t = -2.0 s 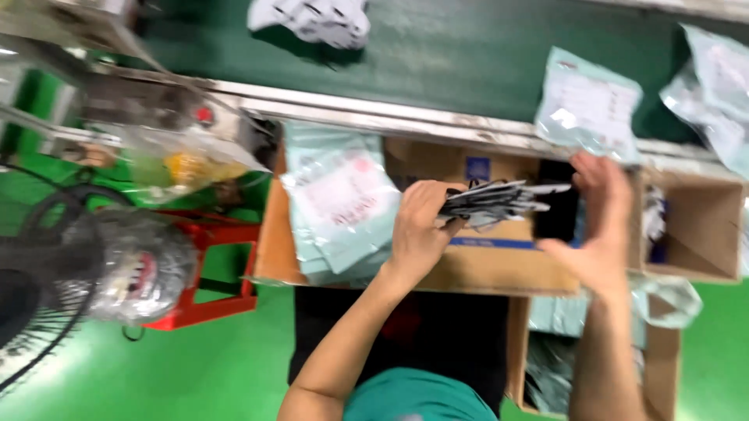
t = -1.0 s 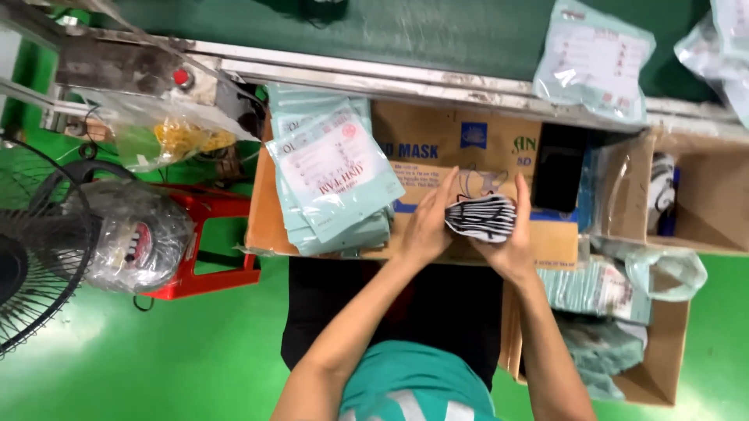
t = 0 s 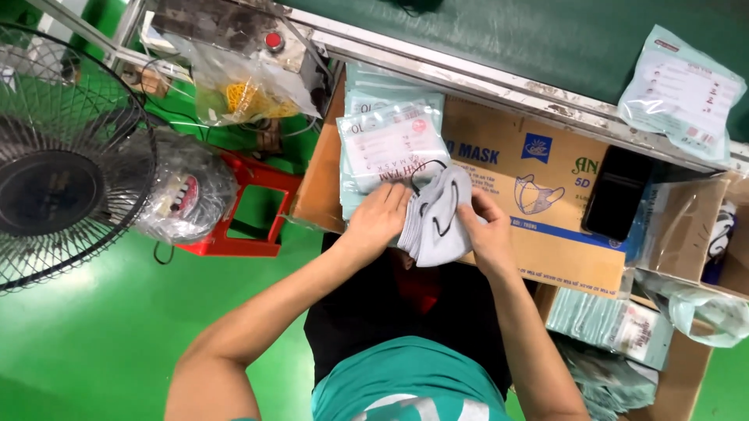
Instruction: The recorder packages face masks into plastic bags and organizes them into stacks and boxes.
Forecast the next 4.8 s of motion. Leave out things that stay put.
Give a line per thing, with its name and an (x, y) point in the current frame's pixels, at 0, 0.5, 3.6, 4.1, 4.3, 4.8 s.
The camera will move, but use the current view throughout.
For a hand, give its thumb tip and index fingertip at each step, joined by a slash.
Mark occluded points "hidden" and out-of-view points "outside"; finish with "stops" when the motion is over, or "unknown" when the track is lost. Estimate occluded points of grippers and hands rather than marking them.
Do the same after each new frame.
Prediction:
stack of grey face masks: (439, 215) (472, 197) hidden hidden hidden hidden
mint-green printed plastic bag: (394, 147) (393, 143) (452, 241) (507, 257) (506, 251) (543, 258)
left hand: (396, 210)/(404, 190) (389, 207)/(396, 196) (399, 233)/(398, 223) (465, 255)/(465, 249) (452, 246)/(451, 249) (474, 260)/(474, 258)
right hand: (461, 205)/(458, 189) (500, 190)/(492, 177) (509, 253)/(509, 230) (509, 257)/(509, 253) (504, 258)/(502, 254) (499, 280)/(505, 271)

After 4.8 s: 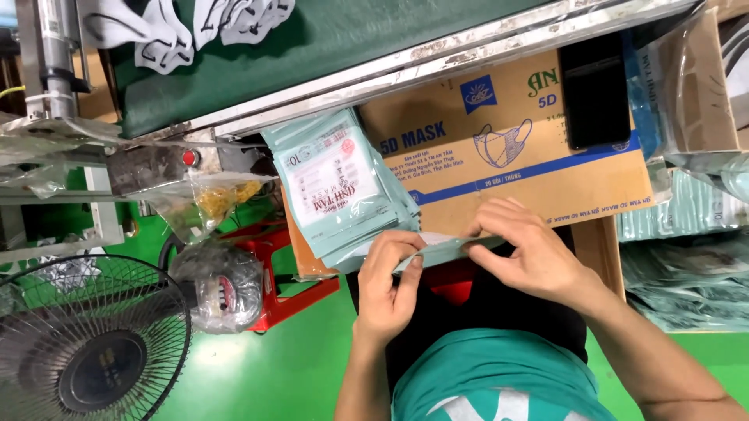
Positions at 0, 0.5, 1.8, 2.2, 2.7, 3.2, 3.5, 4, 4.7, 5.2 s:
mint-green printed plastic bag: (439, 250) (452, 252) outside outside outside outside outside outside hidden hidden
loose stack of mint-green plastic bags: (337, 185) (337, 185) (335, 195) (332, 243) (361, 289) (341, 329) (308, 283) (324, 177) (311, 173) (296, 298)
left hand: (421, 255)/(418, 253) (441, 257)/(440, 251) (304, 214)/(297, 200) (311, 262)/(314, 236) (334, 311)/(341, 288) (329, 355)/(335, 330) (295, 313)/(299, 293) (301, 190)/(295, 174) (291, 199)/(278, 187) (288, 278)/(297, 265)
right hand: (468, 254)/(470, 242) (469, 257)/(462, 245) (392, 211)/(391, 169) (384, 215)/(374, 196) (280, 207)/(285, 199) (190, 210)/(176, 212) (220, 156)/(207, 157) (406, 157)/(400, 145) (382, 169)/(378, 146) (353, 206)/(317, 235)

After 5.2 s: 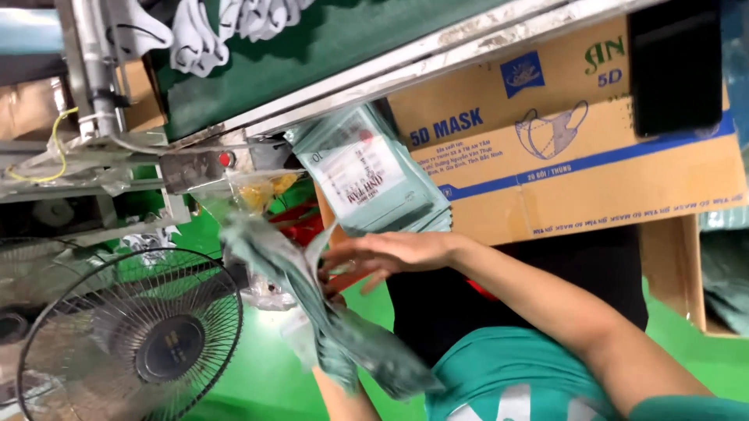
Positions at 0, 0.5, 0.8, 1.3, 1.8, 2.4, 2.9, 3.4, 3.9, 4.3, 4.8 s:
loose stack of mint-green plastic bags: (322, 310) (330, 179) (333, 188) (340, 198) (356, 208) (330, 272) (378, 167) (368, 173) stops
neat stack of mint-green plastic bags: (372, 178) (372, 178) (372, 178) (390, 150) (398, 176) (394, 223) (394, 223) (397, 237) (389, 247) stops
stack of grey face masks: hidden hidden hidden hidden hidden hidden hidden hidden outside outside (559, 185)
mint-green printed plastic bag: hidden hidden hidden hidden hidden hidden (361, 151) (358, 155) (348, 174) stops
left hand: (313, 290)/(323, 277) (311, 198)/(307, 184) (318, 202)/(318, 191) (327, 212)/(333, 203) (332, 238)/(340, 223) (291, 296)/(299, 281) (339, 181)/(344, 170) (333, 187)/(342, 174) (336, 241)/(290, 210) (531, 182)/(494, 115) (545, 200)/(500, 140)
right hand: (363, 237)/(329, 263) (358, 149)/(358, 99) (407, 180)/(410, 152) (404, 191)/(396, 170) (402, 177)/(407, 162) (323, 208)/(310, 207) (478, 185)/(468, 170) (396, 172)/(412, 132) outside outside (559, 212)/(598, 105)

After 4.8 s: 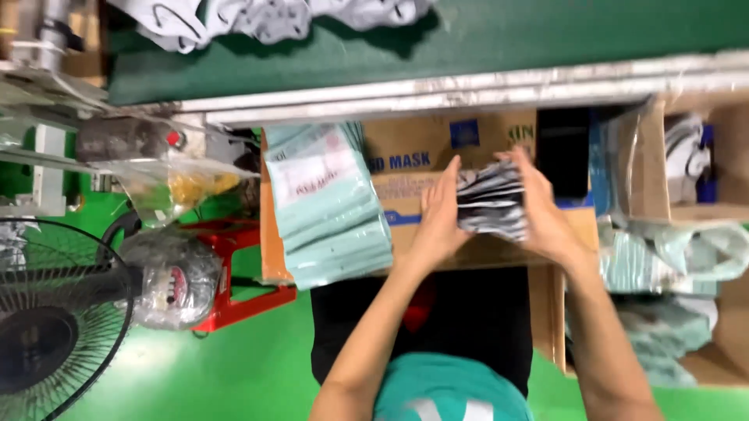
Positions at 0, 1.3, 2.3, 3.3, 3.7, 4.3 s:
stack of grey face masks: (491, 201) (448, 178) (383, 207) (404, 247) (414, 266) (429, 253)
mint-green printed plastic bag: (318, 178) (295, 187) (387, 151) (412, 242) (425, 242) (442, 233)
left hand: (478, 216)/(452, 160) (309, 218)/(307, 211) (367, 221)/(339, 193) (399, 249)/(391, 219) (376, 230)/(374, 227) (419, 227)/(409, 212)
right hand: (489, 225)/(524, 142) (475, 173)/(474, 156) (430, 208)/(438, 178) (449, 240)/(448, 224) (496, 201)/(499, 212) (475, 210)/(480, 205)

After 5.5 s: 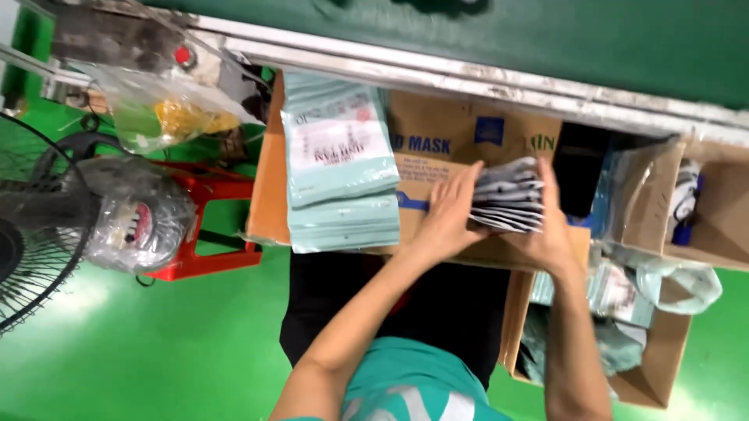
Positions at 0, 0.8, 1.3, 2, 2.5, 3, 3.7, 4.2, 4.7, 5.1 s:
stack of grey face masks: (507, 196) (494, 202) (497, 175) (409, 193) (415, 189) (425, 170) (463, 276) (456, 276) (721, 79) (721, 79)
mint-green printed plastic bag: (339, 146) (339, 146) (336, 155) (373, 142) (386, 155) (434, 167) (470, 262) (462, 262) (708, 82) (708, 82)
stack of grey face masks: hidden hidden hidden hidden hidden hidden outside outside outside (399, 66)
left hand: (494, 229)/(479, 165) (475, 224)/(464, 170) (352, 196)/(348, 189) (383, 200)/(382, 192) (412, 204)/(402, 186) (461, 288)/(459, 267) (419, 247)/(419, 240) (442, 254)/(442, 245) (408, 224)/(400, 178) (416, 153)/(405, 92)
right hand: (498, 230)/(558, 158) (507, 221)/(517, 193) (513, 175)/(513, 168) (424, 188)/(438, 178) (447, 192)/(472, 164) (475, 214)/(468, 202) (531, 219)/(530, 225) (485, 240)/(491, 245) (478, 38)/outside (465, 74)/(442, 50)

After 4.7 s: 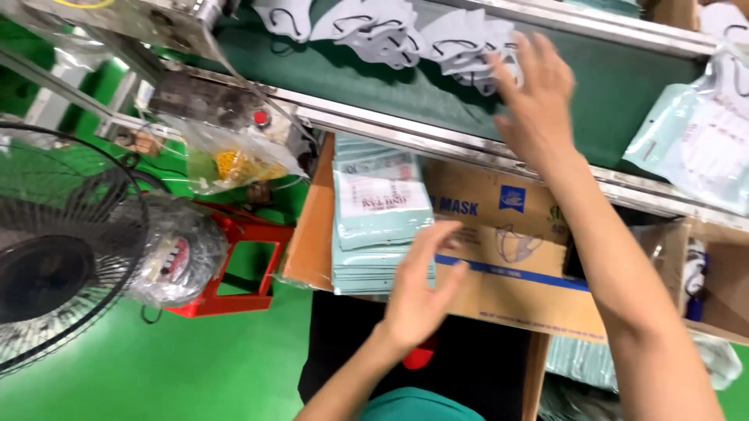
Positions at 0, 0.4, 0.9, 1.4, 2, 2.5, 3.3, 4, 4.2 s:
stack of grey face masks: (470, 49) (445, 130) (534, 264) (528, 263) (507, 234) (435, 253) (449, 225) (488, 214) (484, 209)
mint-green printed plastic bag: (380, 196) (380, 196) (380, 196) (380, 196) (384, 198) (391, 196) (438, 186) (466, 197) (473, 194)
left hand: (456, 263)/(452, 222) (465, 201)/(463, 152) (512, 291)/(501, 223) (515, 279)/(498, 225) (384, 239)/(387, 233) (400, 240)/(405, 233) (437, 250)/(431, 233) (473, 276)/(475, 262) (502, 325)/(507, 309)
right hand: (512, 112)/(501, 59) (502, 140)/(484, 120) (516, 285)/(570, 225) (530, 279)/(551, 242) (529, 231)/(523, 223) (450, 242)/(445, 235) (468, 267)/(463, 246) (512, 263)/(507, 259) (520, 262)/(524, 249)

